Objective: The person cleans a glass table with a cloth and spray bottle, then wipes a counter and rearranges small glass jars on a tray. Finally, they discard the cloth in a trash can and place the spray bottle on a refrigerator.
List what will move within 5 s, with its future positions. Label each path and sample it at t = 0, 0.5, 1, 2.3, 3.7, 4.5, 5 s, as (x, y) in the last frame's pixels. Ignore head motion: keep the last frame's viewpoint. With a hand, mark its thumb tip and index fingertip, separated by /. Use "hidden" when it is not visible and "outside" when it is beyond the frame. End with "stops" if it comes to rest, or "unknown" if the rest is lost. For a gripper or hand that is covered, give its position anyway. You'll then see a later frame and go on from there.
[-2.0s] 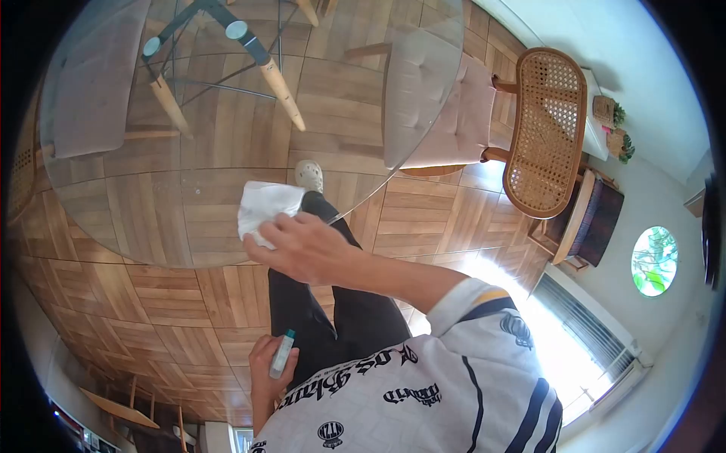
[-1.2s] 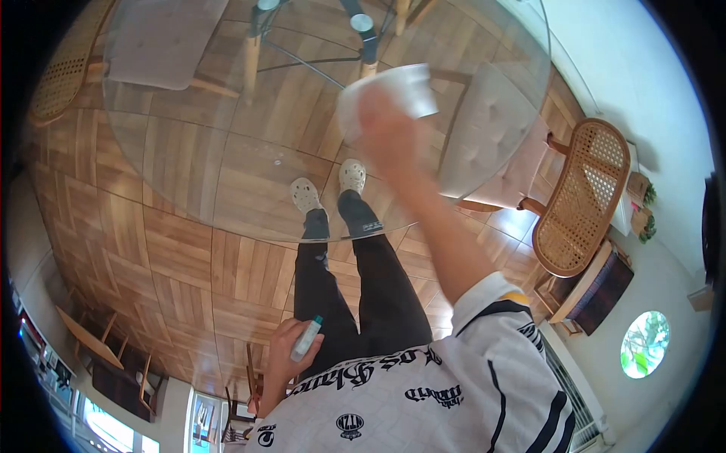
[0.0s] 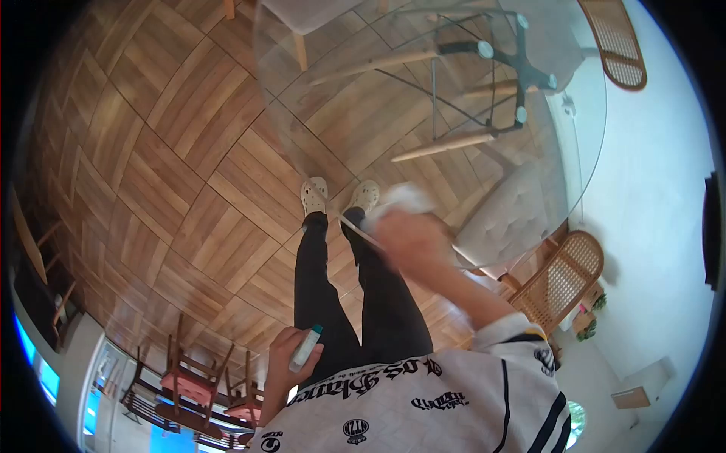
white cloth: (397, 205) (447, 180) (386, 143) (529, 207) (511, 153) (342, 23) outside
blue spray bottle with white and teal nozzle: (305, 349) (294, 347) (288, 346) (451, 92) (266, 307) (154, 251) (188, 243)
left hand: (322, 348)/(315, 336) (310, 345)/(303, 333) (304, 344)/(298, 332) (503, 57)/(451, 73) (289, 297)/(279, 290) (167, 242)/(165, 242) (201, 227)/(204, 225)
right hand: (385, 219)/(391, 214) (429, 192)/(434, 194) (372, 156)/(375, 156) (515, 200)/(519, 204) (478, 155)/(482, 154) (325, 46)/(324, 46) (337, 11)/(340, 5)

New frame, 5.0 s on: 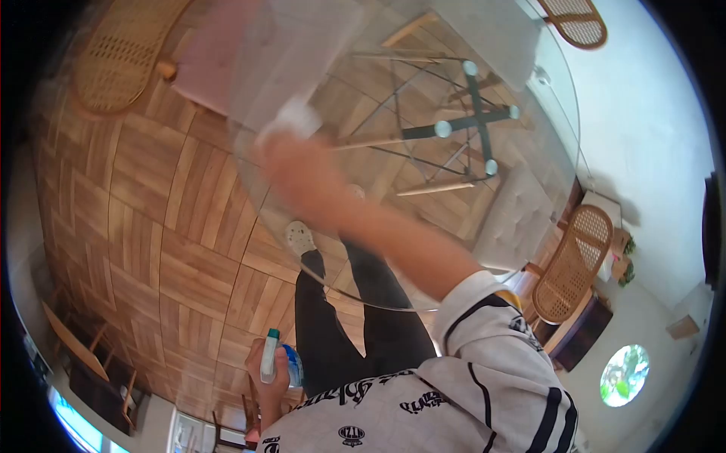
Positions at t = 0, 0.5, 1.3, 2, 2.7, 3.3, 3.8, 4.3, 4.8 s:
white cloth: (292, 122) (505, 87) (544, 136) (478, 157) (508, 72) (388, 226) (355, 23) (283, 111) (274, 117)
blue spray bottle with white and teal nozzle: (276, 359) (294, 339) (464, 176) (299, 343) (268, 337) (260, 328) (258, 330) (235, 331) (220, 335)
left hand: (282, 348)/(280, 342) (298, 325)/(295, 318) (489, 181)/(461, 150) (307, 333)/(295, 323) (280, 327)/(270, 316) (269, 319)/(266, 310) (271, 321)/(265, 312) (243, 322)/(243, 315) (224, 324)/(229, 317)
right hand: (306, 163)/(306, 155) (489, 101)/(489, 95) (526, 149)/(524, 145) (480, 170)/(479, 153) (489, 109)/(488, 103) (402, 245)/(399, 222) (369, 63)/(369, 59) (298, 137)/(299, 127) (289, 114)/(293, 108)

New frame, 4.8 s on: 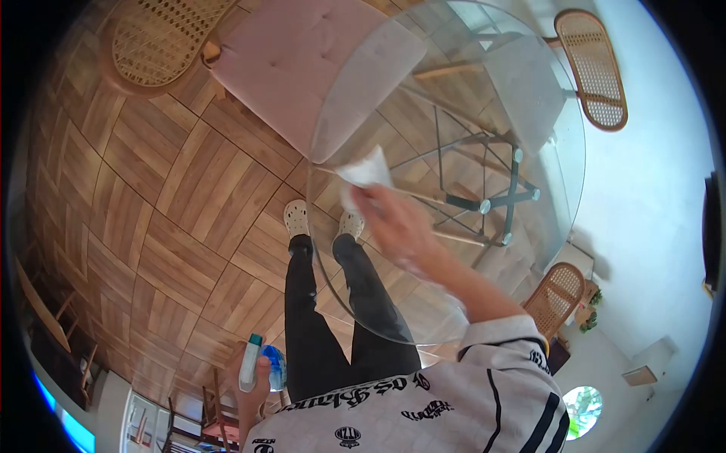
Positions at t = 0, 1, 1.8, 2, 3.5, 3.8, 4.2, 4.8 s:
white cloth: (365, 174) (428, 142) (382, 154) (495, 235) (582, 155) (522, 138) (494, 102) (534, 126)
blue spray bottle with white and teal nozzle: (258, 365) (251, 367) (284, 364) (287, 360) (330, 348) (338, 349) (321, 356) (302, 351)
left hand: (267, 357)/(263, 346) (256, 360)/(255, 349) (284, 353)/(276, 339) (287, 345)/(279, 334) (334, 334)/(327, 324) (348, 334)/(340, 331) (324, 338)/(315, 330) (307, 334)/(298, 329)
right hand: (385, 180)/(384, 170) (426, 162)/(421, 145) (384, 190)/(381, 174) (485, 243)/(486, 236) (570, 152)/(573, 150) (531, 155)/(529, 147) (504, 131)/(501, 119) (531, 138)/(531, 128)

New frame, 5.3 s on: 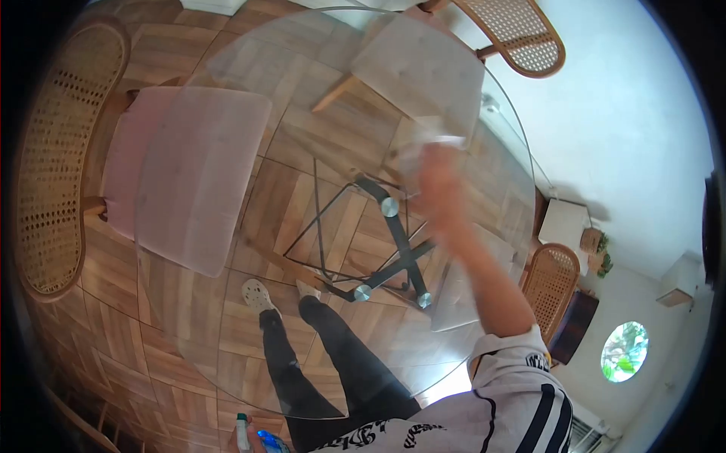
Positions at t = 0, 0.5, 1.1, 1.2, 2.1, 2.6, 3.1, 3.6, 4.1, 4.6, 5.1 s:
white cloth: (432, 138) (434, 120) (383, 122) (406, 27) (398, 273) (399, 116) (434, 116) (333, 435) outside (323, 409) (287, 372)
blue spray bottle with white and teal nozzle: (253, 436) (254, 438) (254, 442) (256, 441) outside outside outside outside outside (291, 392) (319, 383)
left hand: (251, 425)/(244, 420) (248, 425)/(243, 421) (246, 430)/(243, 424) (251, 431)/(249, 425) outside/(255, 452) outside outside outside outside (301, 394)/(299, 389) (324, 383)/(325, 378)
right hand: (422, 158)/(423, 145) (426, 136)/(426, 117) (376, 148)/(370, 134) (384, 55)/(384, 49) (477, 278)/(478, 268) (391, 131)/(394, 120) (400, 144)/(402, 134) (343, 429)/(338, 425) outside (325, 408)/(323, 407) (289, 370)/(287, 369)

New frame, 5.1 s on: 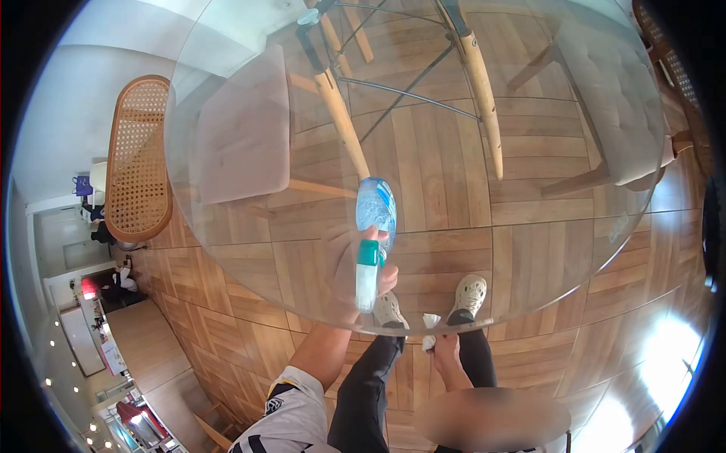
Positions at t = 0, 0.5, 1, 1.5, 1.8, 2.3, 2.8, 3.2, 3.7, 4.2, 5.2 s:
white cloth: (430, 331) (429, 323) (433, 317) (447, 315) (432, 315) (427, 312) (368, 223) (231, 198) (229, 108) (211, 147) (193, 183)
blue spray bottle with white and teal nozzle: (371, 243) (383, 232) (505, 192) (424, 213) (291, 222) (256, 230) (357, 342) (376, 370) (369, 337) (341, 293) (325, 259)
left hand: (393, 253)/(375, 224) (410, 245)/(395, 222) (523, 200)/(527, 171) (448, 213)/(434, 187) (309, 223)/(291, 209) (273, 228)/(257, 218) (371, 338)/(361, 329) (389, 370)/(378, 354) (380, 337)/(370, 321) (351, 282)/(345, 276) (336, 255)/(331, 253)
right hand: (432, 328)/(431, 327) (430, 323)/(429, 320) (434, 317)/(434, 315) (451, 313)/(449, 311) (436, 313)/(434, 312) (430, 313)/(428, 310) (389, 231)/(374, 207) (255, 193)/(239, 176) (243, 118)/(238, 109) (236, 135)/(228, 122) (212, 152)/(199, 146)

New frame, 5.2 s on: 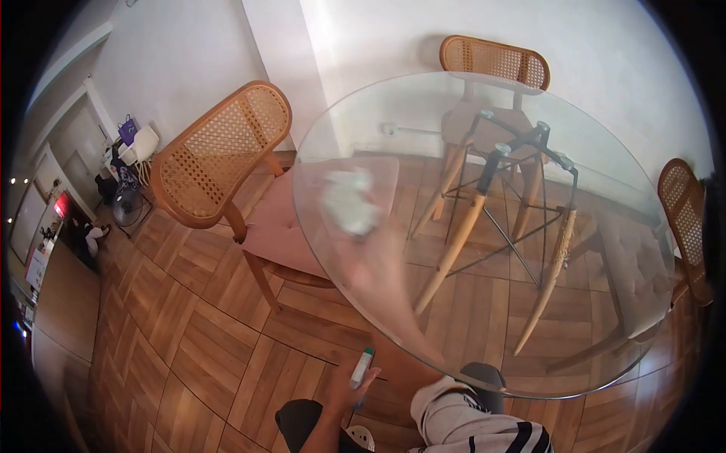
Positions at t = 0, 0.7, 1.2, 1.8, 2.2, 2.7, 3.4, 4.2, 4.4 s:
white cloth: (349, 200) (497, 199) (534, 226) (566, 192) (539, 169) (311, 237) (389, 235) (420, 249) (631, 280)
blue spray bottle with white and teal nozzle: (361, 371) (376, 366) (394, 362) (396, 362) (396, 359) (383, 373) (389, 365) (382, 381) (399, 362)
left hand: (378, 372)/(369, 368) (394, 363)/(387, 360) (412, 361)/(403, 355) (414, 360)/(406, 351) (415, 360)/(407, 353) (411, 357)/(405, 345) (402, 365)/(402, 347) (404, 367)/(398, 359) (416, 365)/(408, 357)
right hand: (396, 190)/(384, 175) (500, 205)/(491, 187) (539, 249)/(534, 222) (568, 186)/(565, 173) (553, 173)/(551, 162) (442, 228)/(435, 213) (393, 214)/(381, 200) (459, 257)/(433, 234) (630, 278)/(629, 267)

